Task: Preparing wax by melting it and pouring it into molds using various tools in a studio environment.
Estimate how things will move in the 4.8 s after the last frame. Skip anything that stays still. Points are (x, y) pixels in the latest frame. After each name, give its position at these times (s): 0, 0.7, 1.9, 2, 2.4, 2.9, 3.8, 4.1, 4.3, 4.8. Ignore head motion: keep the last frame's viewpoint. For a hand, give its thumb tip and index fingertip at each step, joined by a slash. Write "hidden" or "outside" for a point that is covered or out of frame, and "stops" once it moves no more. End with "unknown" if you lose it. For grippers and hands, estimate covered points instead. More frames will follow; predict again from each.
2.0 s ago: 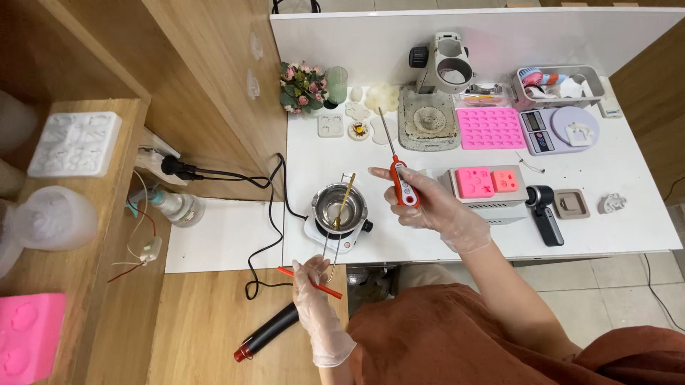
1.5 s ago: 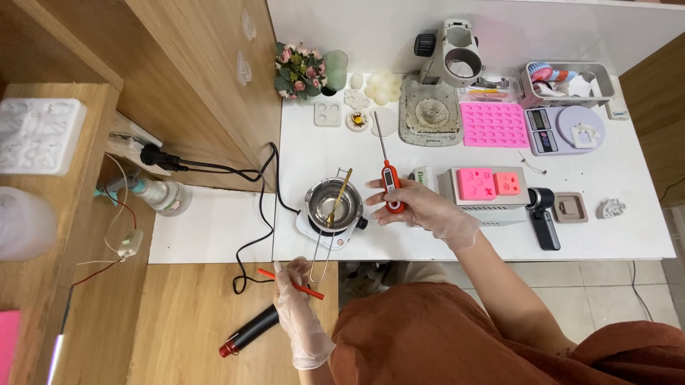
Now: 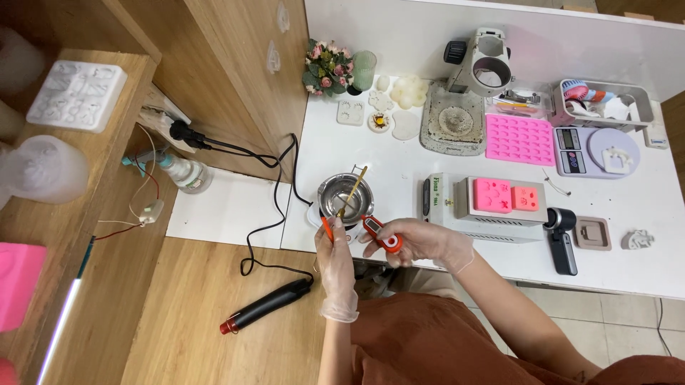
red digital probe thermometer: (378, 230) (395, 197) (396, 194) (397, 194) (398, 194) (398, 193) (403, 187) stops
red thermometer probe cover: (329, 231) (349, 223) (301, 229) (301, 230) (300, 232) stops
left hand: (335, 223)/(338, 220) (360, 204)/(363, 201) (290, 225)/(317, 215) (287, 227)/(315, 217) (286, 228)/(315, 220) (286, 227)/(315, 221) (285, 226)/(311, 225) (286, 228)/(310, 237) (285, 230)/(308, 241) (284, 229)/(311, 225)
right hand: (384, 235)/(364, 243) (406, 190)/(406, 195) (407, 187)/(406, 199) (407, 187)/(406, 199) (410, 187)/(408, 197) (409, 188)/(408, 199) (416, 182)/(413, 192) stops

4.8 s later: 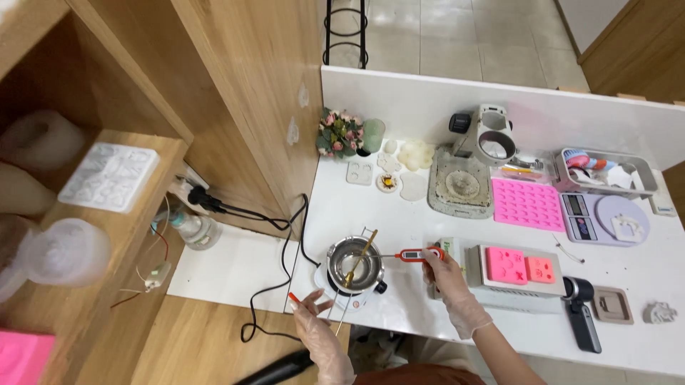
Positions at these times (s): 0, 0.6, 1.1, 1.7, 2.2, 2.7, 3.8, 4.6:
red digital probe thermometer: (412, 255) (413, 257) (413, 257) (407, 274) (419, 294) (446, 310) (640, 282) (617, 188)
red thermometer probe cover: (302, 306) (303, 311) (307, 313) (317, 315) (318, 318) (342, 321) (591, 280) (587, 187)
left hand: (290, 301)/(318, 295) (290, 306)/(317, 312) (292, 307)/(317, 310) (299, 305)/(326, 309) (297, 316)/(311, 312) (330, 312)/(337, 313) (590, 284)/(586, 288) (539, 285)/(540, 287)
right hand: (426, 252)/(424, 262) (428, 253)/(426, 262) (425, 253)/(424, 262) (420, 263)/(421, 276) (434, 284)/(435, 298) (464, 299)/(465, 318) (662, 280)/(643, 286) (627, 180)/(617, 192)

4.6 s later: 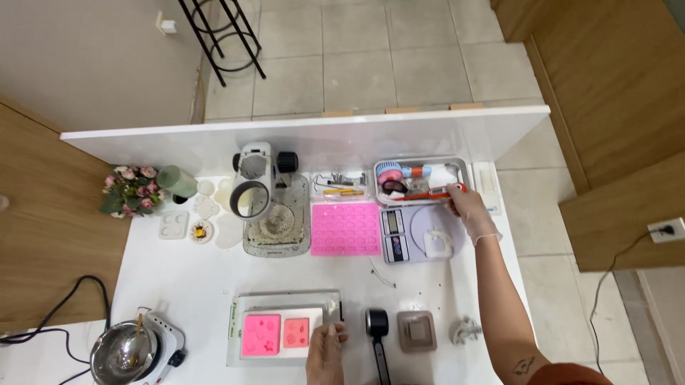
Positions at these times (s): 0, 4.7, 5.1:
left hand: (331, 330)/(340, 328) outside outside

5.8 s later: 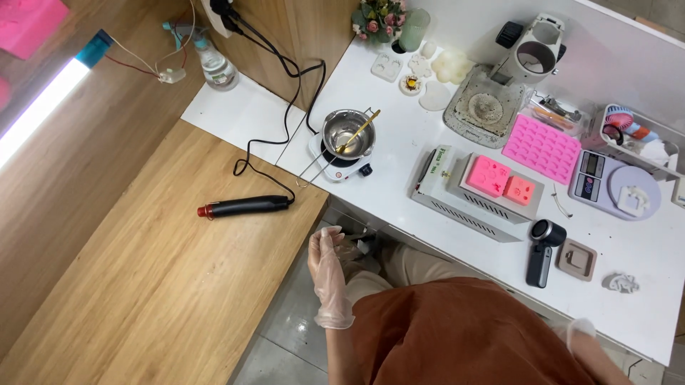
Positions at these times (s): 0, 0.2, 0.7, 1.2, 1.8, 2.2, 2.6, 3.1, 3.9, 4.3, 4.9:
steel melting pot with wire handle: (348, 135) (348, 135) (348, 135) (337, 140) (412, 177) (463, 184) (497, 187) (506, 185) (500, 169) (491, 167) (487, 165)
long gold spoon: (360, 129) (360, 129) (350, 132) (347, 135) (439, 181) (541, 185) (564, 198) (571, 196) (574, 185) (585, 188) (577, 191)
left hand: (324, 232)/(335, 231) (326, 237)/(336, 235) (323, 202)/(304, 190) (328, 168)/(325, 177) (421, 220)/(416, 222) (475, 235)/(474, 238) (520, 240)/(513, 236) (531, 230)/(523, 228) (525, 214)/(518, 213) (519, 214)/(510, 214) (514, 212)/(505, 214)
right hand: (520, 319)/(524, 321) (461, 215)/(461, 211) (364, 103)/(368, 106) (364, 107)/(364, 107) (456, 167)/(449, 165) (592, 176)/(575, 177) (627, 187)/(606, 191) (630, 184)/(613, 187) (630, 175)/(612, 177) (642, 181)/(622, 182) (630, 186)/(612, 186)

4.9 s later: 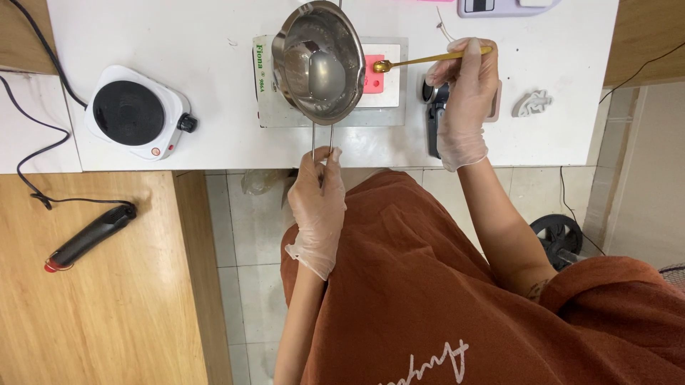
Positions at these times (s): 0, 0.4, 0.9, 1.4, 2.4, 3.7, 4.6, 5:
steel melting pot with wire handle: (318, 63) (316, 64) (317, 66) (318, 66) (319, 65) (336, 64) (327, 66) (327, 66)
long gold spoon: (430, 59) (429, 57) (429, 58) (430, 58) (421, 66) (390, 69) (431, 57) (432, 58)
right hand: (475, 42)/(456, 51) (473, 43)/(454, 52) (471, 45)/(453, 53) (470, 48)/(454, 54) (449, 66)/(439, 65) (429, 46)/(414, 59) (474, 44)/(456, 52) (471, 48)/(455, 53)

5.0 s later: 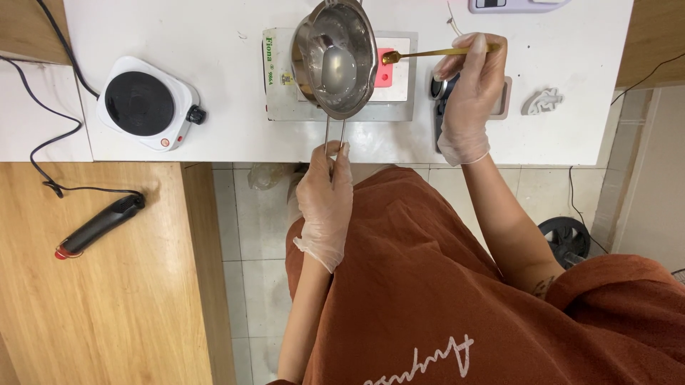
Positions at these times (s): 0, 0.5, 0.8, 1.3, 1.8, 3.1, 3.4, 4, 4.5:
long gold spoon: (440, 52) (437, 56) (428, 65) (418, 59) (406, 62) (442, 53) (436, 58) (446, 51) (451, 44)
right hand: (481, 42)/(464, 48) (469, 52)/(456, 54) (455, 65)/(446, 65) (462, 46)/(446, 52) (447, 41)/(428, 54) (479, 45)/(465, 50) (467, 56)/(455, 57) (486, 48)/(472, 49) (498, 29)/(475, 40)

